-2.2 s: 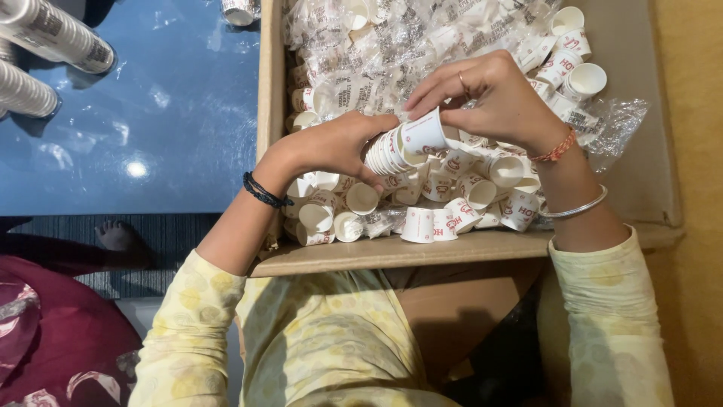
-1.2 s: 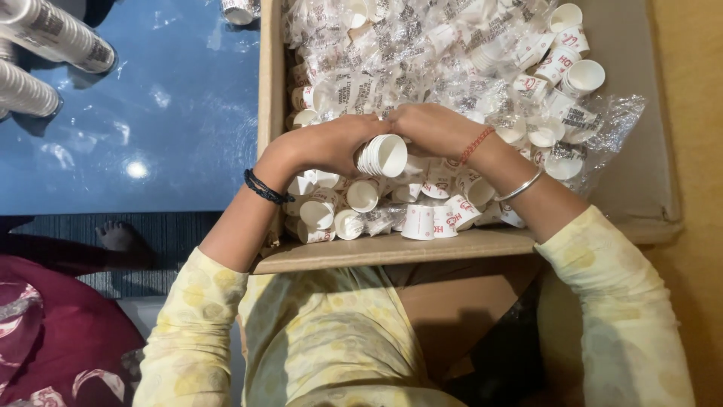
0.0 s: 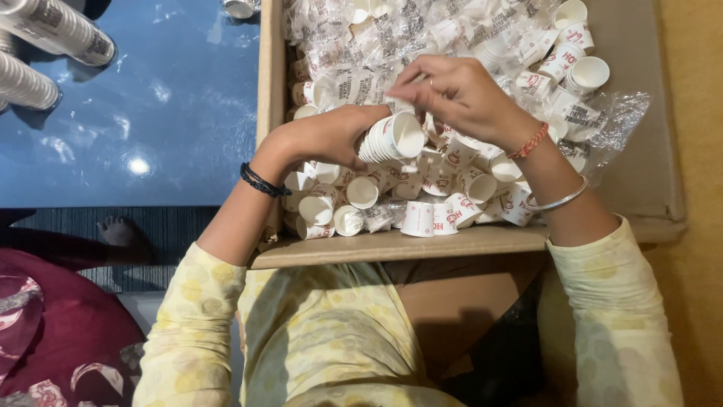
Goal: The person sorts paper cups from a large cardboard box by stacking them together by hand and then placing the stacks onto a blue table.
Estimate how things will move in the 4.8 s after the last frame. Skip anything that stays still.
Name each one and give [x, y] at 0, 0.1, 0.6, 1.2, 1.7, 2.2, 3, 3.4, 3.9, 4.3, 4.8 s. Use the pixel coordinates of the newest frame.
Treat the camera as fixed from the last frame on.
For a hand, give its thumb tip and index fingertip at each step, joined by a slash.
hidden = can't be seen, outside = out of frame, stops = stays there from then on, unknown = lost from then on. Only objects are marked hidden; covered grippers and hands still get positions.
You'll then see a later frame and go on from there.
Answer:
tall stack of white paper cups: [389, 139] [385, 134] [379, 142] [378, 107] [382, 109] [385, 87] [392, 134] [388, 139] [390, 137] [392, 136] [403, 132]
white paper cup with red print: [404, 135] [399, 132] [390, 138] hidden hidden hidden hidden hidden hidden hidden hidden
few nested paper cups printed HOT: hidden hidden hidden [433, 50] [413, 86] hidden hidden hidden hidden hidden hidden
short stack of printed paper cups: hidden hidden hidden hidden hidden hidden [454, 81] [431, 132] [437, 125] [434, 120] [426, 125]
left hand: [365, 173]/[394, 132] [363, 169]/[388, 127] [355, 173]/[380, 133] [366, 149]/[372, 102] [369, 154]/[379, 104] [377, 132]/[382, 52] [364, 165]/[388, 120] [366, 166]/[385, 131] [366, 169]/[386, 132] [363, 164]/[386, 131] [363, 158]/[387, 125]
right hand: [404, 118]/[389, 111] [405, 96]/[396, 95] [400, 134]/[396, 123] [454, 67]/[459, 22] [418, 109]/[420, 72] [390, 139]/[385, 139] [477, 61]/[464, 50] [449, 112]/[437, 106] [453, 102]/[439, 96] [451, 95]/[435, 91] [431, 106]/[415, 91]

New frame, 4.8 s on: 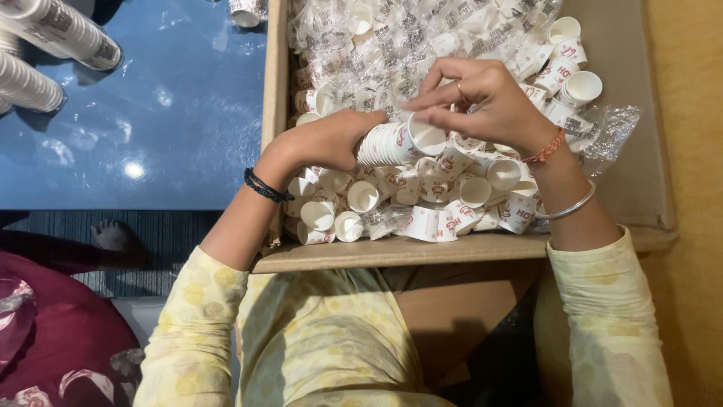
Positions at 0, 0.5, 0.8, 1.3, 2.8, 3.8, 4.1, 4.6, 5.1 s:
tall stack of white paper cups: [398, 141] [392, 111] [391, 112] [388, 131] [394, 138] [395, 142] [396, 143] [395, 141] [399, 137]
white paper cup with red print: [363, 196] [363, 196] [363, 198] [435, 122] hidden hidden hidden hidden hidden
white paper cup with red coffee logo: hidden hidden hidden hidden hidden hidden [484, 140] [479, 111] [485, 98]
left hand: [357, 167]/[382, 134] [368, 145]/[384, 109] [367, 135]/[388, 99] [365, 151]/[382, 126] [358, 153]/[374, 131] [354, 159]/[372, 135] stops
right hand: [425, 118]/[409, 103] [426, 87]/[406, 60] [365, 189]/[374, 182] [465, 80]/[462, 69] [462, 136]/[459, 130] [491, 152]/[484, 143] [486, 125]/[479, 118] [482, 101]/[470, 88] [491, 90]/[482, 82]

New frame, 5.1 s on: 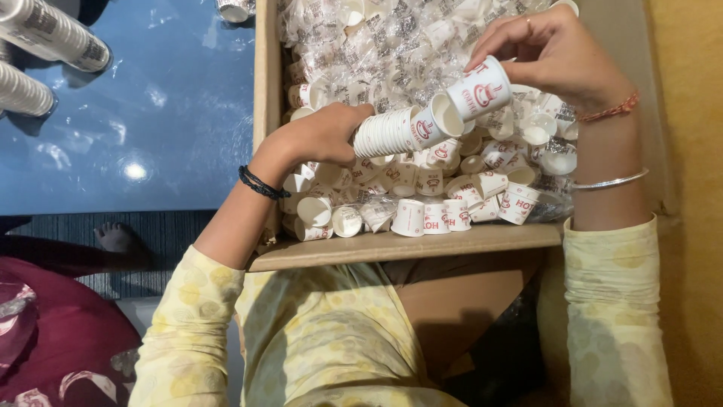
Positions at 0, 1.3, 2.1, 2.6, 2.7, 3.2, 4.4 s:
tall stack of white paper cups: [395, 131] [473, 105] [572, 157] [551, 166] [527, 167] [525, 151] [480, 174]
clear plastic sleeve: hidden hidden hidden hidden [444, 94] [448, 107] [441, 114]
left hand: [351, 157]/[366, 131] [418, 125]/outside [423, 59]/[404, 19] [415, 112]/[436, 62] [419, 112]/[437, 76] [433, 107]/[433, 102] [454, 116]/[447, 110]
right hand: [486, 81]/[477, 73] [560, 123]/[471, 53] [630, 178]/[581, 123] [598, 175]/[559, 126] [579, 172]/[535, 126] [552, 165]/[546, 119] [489, 191]/[487, 139]

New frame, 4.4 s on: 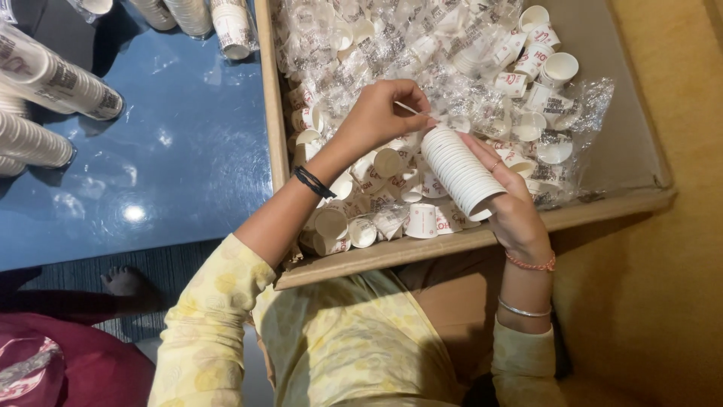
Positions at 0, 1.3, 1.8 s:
tall stack of white paper cups: [459, 170] [477, 176] [427, 156]
clear plastic sleeve: [416, 120] [406, 131] [411, 142]
left hand: [428, 120]/[421, 116] [484, 152]/[478, 147] [518, 205]/[510, 195]
right hand: [469, 184]/[460, 137] [478, 181]/[482, 153] [472, 173]/[467, 149]

